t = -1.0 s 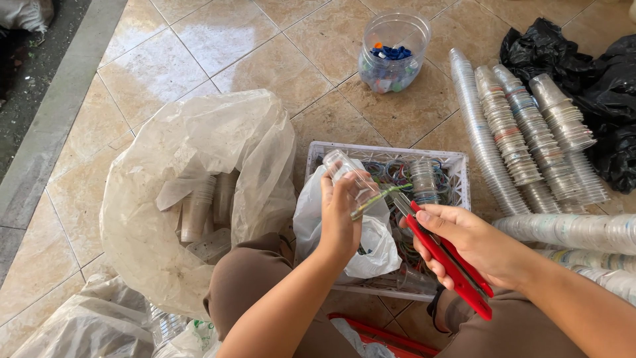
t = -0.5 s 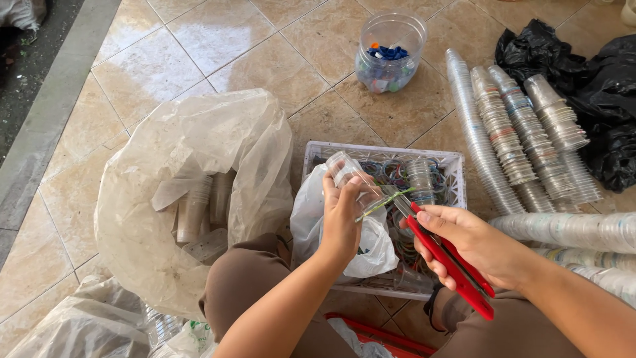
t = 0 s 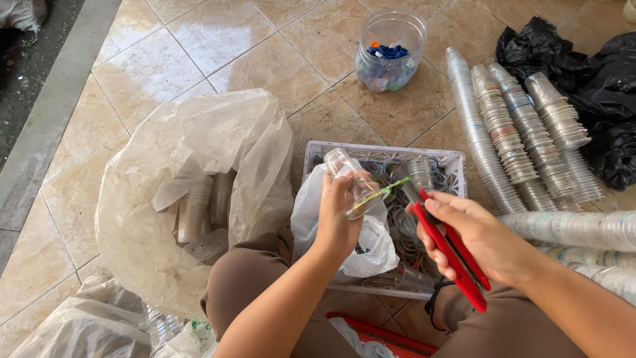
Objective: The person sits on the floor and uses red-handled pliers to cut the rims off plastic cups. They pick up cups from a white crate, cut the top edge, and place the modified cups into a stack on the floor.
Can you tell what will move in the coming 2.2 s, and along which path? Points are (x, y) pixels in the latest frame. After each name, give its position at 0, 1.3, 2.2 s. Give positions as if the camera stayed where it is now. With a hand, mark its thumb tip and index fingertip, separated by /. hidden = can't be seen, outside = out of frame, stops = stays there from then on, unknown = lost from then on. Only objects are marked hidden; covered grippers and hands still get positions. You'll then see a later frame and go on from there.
red-handled cutting tool: (446, 245) (455, 227) (442, 213)
clear plastic cup with green rim: (352, 182) (362, 180) (377, 197)
left hand: (349, 180)/(349, 164) (366, 177)/(353, 162) (380, 181)/(361, 177)
right hand: (431, 202)/(413, 213) (425, 214)/(430, 214) (408, 217)/(412, 201)

